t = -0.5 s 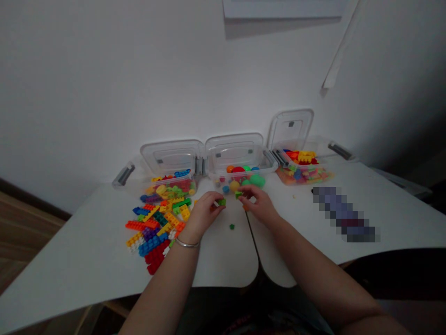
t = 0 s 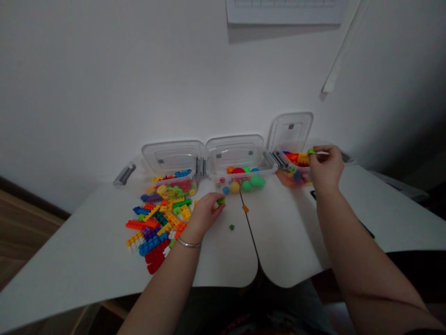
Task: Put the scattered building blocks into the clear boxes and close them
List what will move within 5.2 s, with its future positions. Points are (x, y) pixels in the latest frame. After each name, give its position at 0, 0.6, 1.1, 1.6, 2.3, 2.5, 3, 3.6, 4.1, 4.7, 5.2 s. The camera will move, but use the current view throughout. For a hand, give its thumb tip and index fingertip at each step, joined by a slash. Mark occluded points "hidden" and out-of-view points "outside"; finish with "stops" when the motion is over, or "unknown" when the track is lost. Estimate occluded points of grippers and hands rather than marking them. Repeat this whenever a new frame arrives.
lime green block: (221, 202) (223, 201) (229, 204) (239, 198) (308, 142) (308, 148) hidden hidden hidden hidden hidden
wide yellow block: hidden hidden hidden hidden hidden hidden hidden (219, 207) (225, 207) (228, 203) (255, 180)
left hand: (222, 204)/(224, 199) (221, 204)/(226, 196) (225, 207)/(226, 195) (220, 206)/(221, 194) (218, 211)/(224, 199) (219, 211)/(225, 200) (219, 209)/(219, 204) (221, 210)/(221, 200) (227, 212)/(228, 200) (223, 208)/(228, 195) (224, 206)/(227, 198)
right hand: (309, 154)/(312, 152) (273, 171)/(270, 168) (230, 207)/(224, 202) (239, 201)/(235, 194) (304, 147)/(306, 138) (308, 151)/(309, 144) (306, 156)/(303, 153) (294, 155)/(296, 154) (232, 209)/(227, 202) (233, 210)/(235, 207) (257, 188)/(259, 179)

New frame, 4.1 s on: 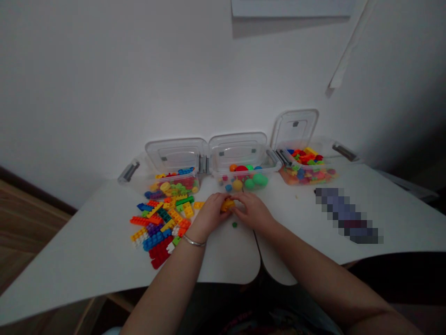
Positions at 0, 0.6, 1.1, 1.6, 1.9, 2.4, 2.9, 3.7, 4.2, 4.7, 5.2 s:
wide yellow block: (227, 205) (230, 200) (259, 178) (309, 149) (310, 151) (310, 151) (310, 151) hidden hidden hidden hidden
small yellow block: hidden hidden (226, 200) (226, 202) (228, 203) (234, 203) (237, 202) (308, 153) hidden hidden hidden
light orange block: hidden hidden hidden hidden hidden hidden hidden hidden (221, 206) (222, 203) (231, 205)
left hand: (230, 210)/(231, 198) (225, 205)/(230, 193) (227, 203)/(229, 195) (227, 205)/(229, 198) (228, 205)/(231, 198) (229, 207)/(231, 200) (229, 207)/(232, 198) (214, 204)/(210, 203) (222, 207)/(223, 200) (225, 208)/(224, 192) (236, 211)/(235, 196)
right hand: (235, 207)/(230, 200) (235, 208)/(238, 204) (260, 186)/(262, 176) (308, 154)/(312, 150) (310, 157)/(314, 148) (233, 210)/(229, 200) (238, 207)/(235, 202) (301, 157)/(304, 148) (304, 157)/(307, 153) (253, 184)/(248, 181) (235, 206)/(230, 201)

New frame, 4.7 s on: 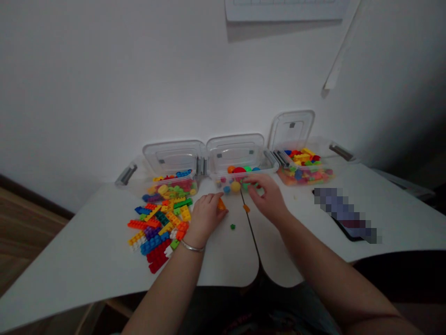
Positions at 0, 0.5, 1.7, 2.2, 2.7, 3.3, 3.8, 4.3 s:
pile of colorful building blocks: (159, 230) (159, 230) (159, 230) (159, 230) (164, 227) (167, 223) (179, 222) (182, 222)
left hand: (224, 210)/(223, 193) (234, 212)/(234, 198) (211, 205)/(202, 201) (218, 208)/(211, 199) (199, 208)/(185, 198) (198, 211)/(189, 203) (196, 208)/(187, 196) (172, 215)/(156, 207)
right hand: (251, 185)/(245, 182) (233, 208)/(228, 203) (309, 155)/(312, 153) (304, 161)/(309, 150) (266, 192)/(264, 179) (255, 204)/(248, 194) (254, 205)/(246, 197) (254, 205)/(247, 199)

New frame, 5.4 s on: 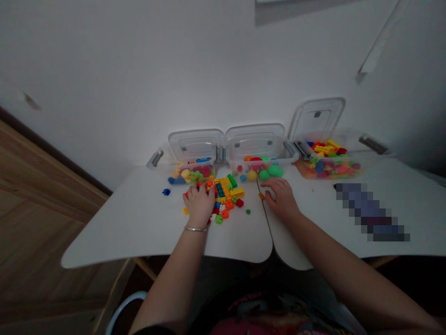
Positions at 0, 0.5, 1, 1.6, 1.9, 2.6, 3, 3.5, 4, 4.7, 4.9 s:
pile of colorful building blocks: (215, 198) (217, 200) (221, 201) (225, 201) (228, 204) (226, 200) stops
small red block: (240, 203) (240, 203) (240, 203) (240, 203) (240, 203) (259, 201) (268, 191) (319, 143) hidden hidden hidden
tiny dark green piece: (248, 211) (248, 211) (248, 210) (264, 205) (270, 202) (284, 195) stops
long yellow block: (237, 192) (237, 192) (237, 192) (237, 192) (237, 192) (237, 192) (237, 192) (237, 192) (237, 192) (255, 187) (264, 189)
small blue block: (167, 192) (167, 190) (182, 191) (199, 192) (200, 193) stops
left hand: (212, 188)/(206, 183) (180, 186)/(171, 185) unknown
right hand: (267, 192)/(260, 187) (266, 192)/(259, 190) (249, 215)/(248, 207) (257, 205)/(256, 202) (264, 195)/(263, 195) (255, 209)/(252, 203) (261, 198)/(260, 194) (321, 149)/(322, 145) (340, 146)/(337, 143) (254, 194)/(248, 188) (259, 193)/(257, 188)

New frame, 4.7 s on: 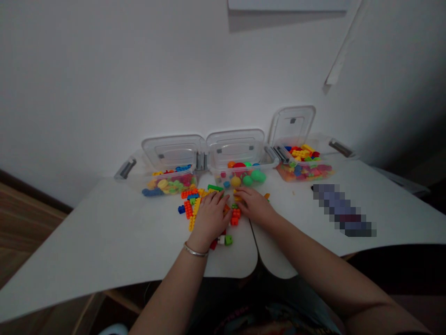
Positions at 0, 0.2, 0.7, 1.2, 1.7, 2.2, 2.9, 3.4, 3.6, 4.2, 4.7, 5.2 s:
long yellow block: (238, 197) (247, 198) (245, 200) (265, 175) hidden hidden hidden hidden hidden hidden hidden hidden
small lime green block: (234, 206) (234, 206) (234, 206) (234, 206) (234, 206) (234, 206) (244, 202) (277, 172) (308, 152) hidden hidden hidden
bright orange block: (236, 213) (236, 213) (236, 213) (236, 213) (236, 213) (236, 213) (236, 204) (236, 204) (236, 204) (236, 204) (236, 204) (242, 202)
right hand: (238, 202)/(233, 196) (243, 201)/(241, 195) (247, 198)/(243, 193) (263, 179)/(262, 171) (316, 152)/(316, 150) (255, 190)/(248, 185) (242, 207)/(236, 197) (273, 175)/(273, 169) (303, 154)/(305, 148) (300, 149)/(294, 144) (259, 185)/(252, 183) (244, 205)/(237, 204)

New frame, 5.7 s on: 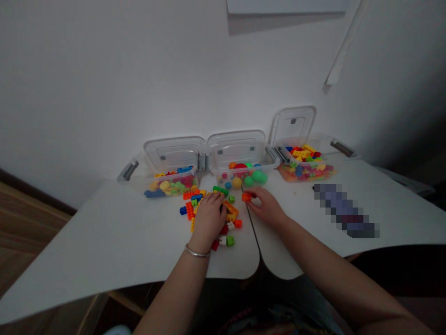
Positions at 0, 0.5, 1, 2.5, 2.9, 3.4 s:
bright orange block: (247, 196) (303, 142) hidden hidden hidden hidden
small lime green block: (231, 199) (231, 199) (231, 199) hidden (274, 172) (307, 141)
right hand: (249, 199)/(244, 192) (297, 147)/(304, 137) (297, 149)/(301, 137) (244, 205)/(235, 200) (272, 176)/(270, 169) (300, 146)/(300, 140)

